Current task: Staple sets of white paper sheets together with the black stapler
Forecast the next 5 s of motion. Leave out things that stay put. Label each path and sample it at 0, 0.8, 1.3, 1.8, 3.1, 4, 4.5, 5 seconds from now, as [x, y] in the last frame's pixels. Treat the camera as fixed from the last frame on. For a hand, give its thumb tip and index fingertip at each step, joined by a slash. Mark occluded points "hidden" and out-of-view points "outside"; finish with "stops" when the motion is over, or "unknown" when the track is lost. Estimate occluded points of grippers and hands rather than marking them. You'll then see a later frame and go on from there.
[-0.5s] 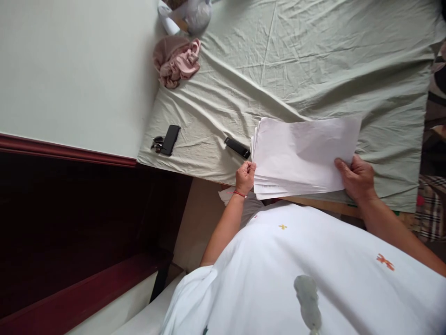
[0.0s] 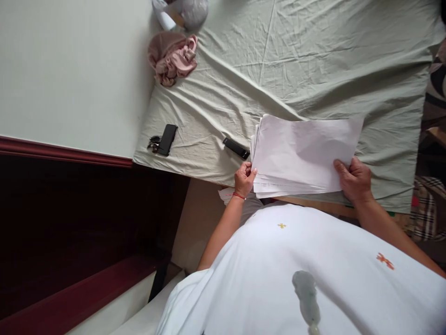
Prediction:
stack of white paper sheets: [304, 155] [300, 157] [301, 157] [301, 157] [303, 156] [306, 146] [302, 158] [309, 159]
left hand: [258, 169]/[253, 167] [254, 168]/[251, 166] [254, 168]/[249, 162] [249, 165]/[247, 160] [253, 173]/[245, 160] [255, 167]/[250, 162] [256, 167]/[251, 164] [261, 170]/[258, 164]
right hand: [335, 162]/[334, 161] [330, 162]/[339, 168] [329, 163]/[338, 169] [329, 164]/[339, 169] [331, 164]/[339, 170] [336, 163]/[338, 155] [331, 172]/[338, 169] unknown

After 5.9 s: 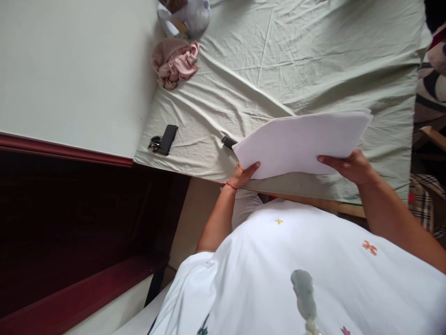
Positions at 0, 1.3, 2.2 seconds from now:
left hand: [260, 163]/[258, 159] [242, 161]/[237, 160] [232, 163]/[237, 146]

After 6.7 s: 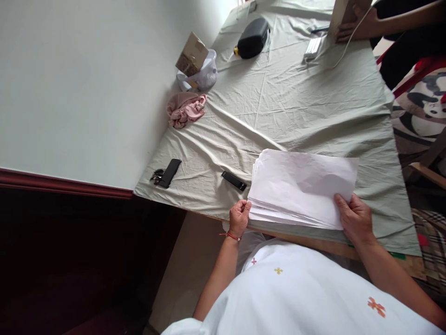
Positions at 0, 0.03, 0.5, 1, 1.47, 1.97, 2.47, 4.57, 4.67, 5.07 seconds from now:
stack of white paper sheets: [302, 188] [302, 188] [299, 194] [292, 199] [297, 196] [296, 190] [293, 184] [286, 183] stops
left hand: [251, 201]/[250, 208] [251, 201]/[250, 208] [245, 199]/[251, 205] [245, 201]/[247, 193] [257, 200]/[257, 195] [253, 203]/[248, 193] [254, 199]/[249, 192] [236, 199]/[231, 185] [237, 199]/[233, 183] [235, 199]/[238, 184]

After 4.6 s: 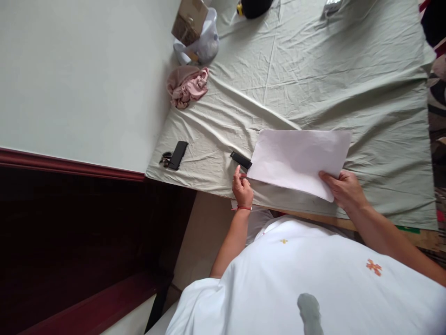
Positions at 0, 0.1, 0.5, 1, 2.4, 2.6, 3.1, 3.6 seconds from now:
stack of white paper sheets: [298, 161] [298, 161] [300, 161] [301, 159] [302, 176] stops
left hand: [245, 179]/[240, 165] [246, 179]/[242, 164] [244, 179]/[247, 164] [248, 180]/[249, 166] [256, 180]/[258, 180] stops
right hand: [316, 174]/[319, 175] [315, 175]/[319, 175] [315, 174]/[319, 176] [316, 173]/[320, 176] [335, 179]/[334, 180] [336, 177]/[340, 185] [342, 177]/[340, 179] [338, 176]/[345, 187]

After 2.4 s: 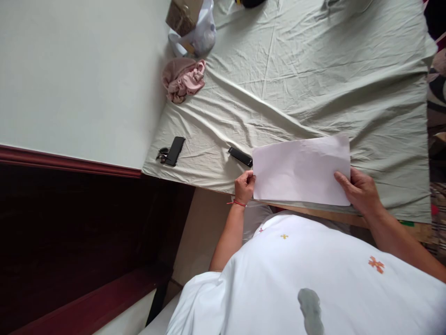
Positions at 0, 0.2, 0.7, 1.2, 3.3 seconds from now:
stack of white paper sheets: [301, 171] [300, 171] [305, 168] [303, 169] [311, 159]
right hand: [333, 174]/[332, 175] [334, 172]/[338, 180] [340, 172]/[338, 174] [337, 171]/[343, 181] [345, 168]/[342, 170]

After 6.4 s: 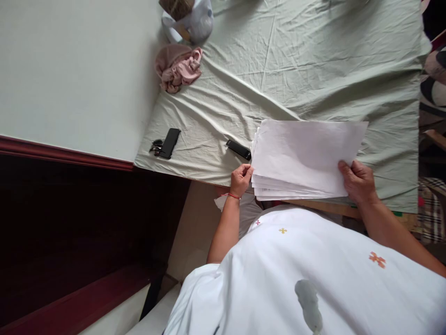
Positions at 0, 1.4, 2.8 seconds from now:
left hand: [254, 167]/[253, 171] [260, 163]/[249, 142] unknown
right hand: [339, 163]/[334, 165] [339, 170]/[346, 167] [326, 170]/[326, 158]

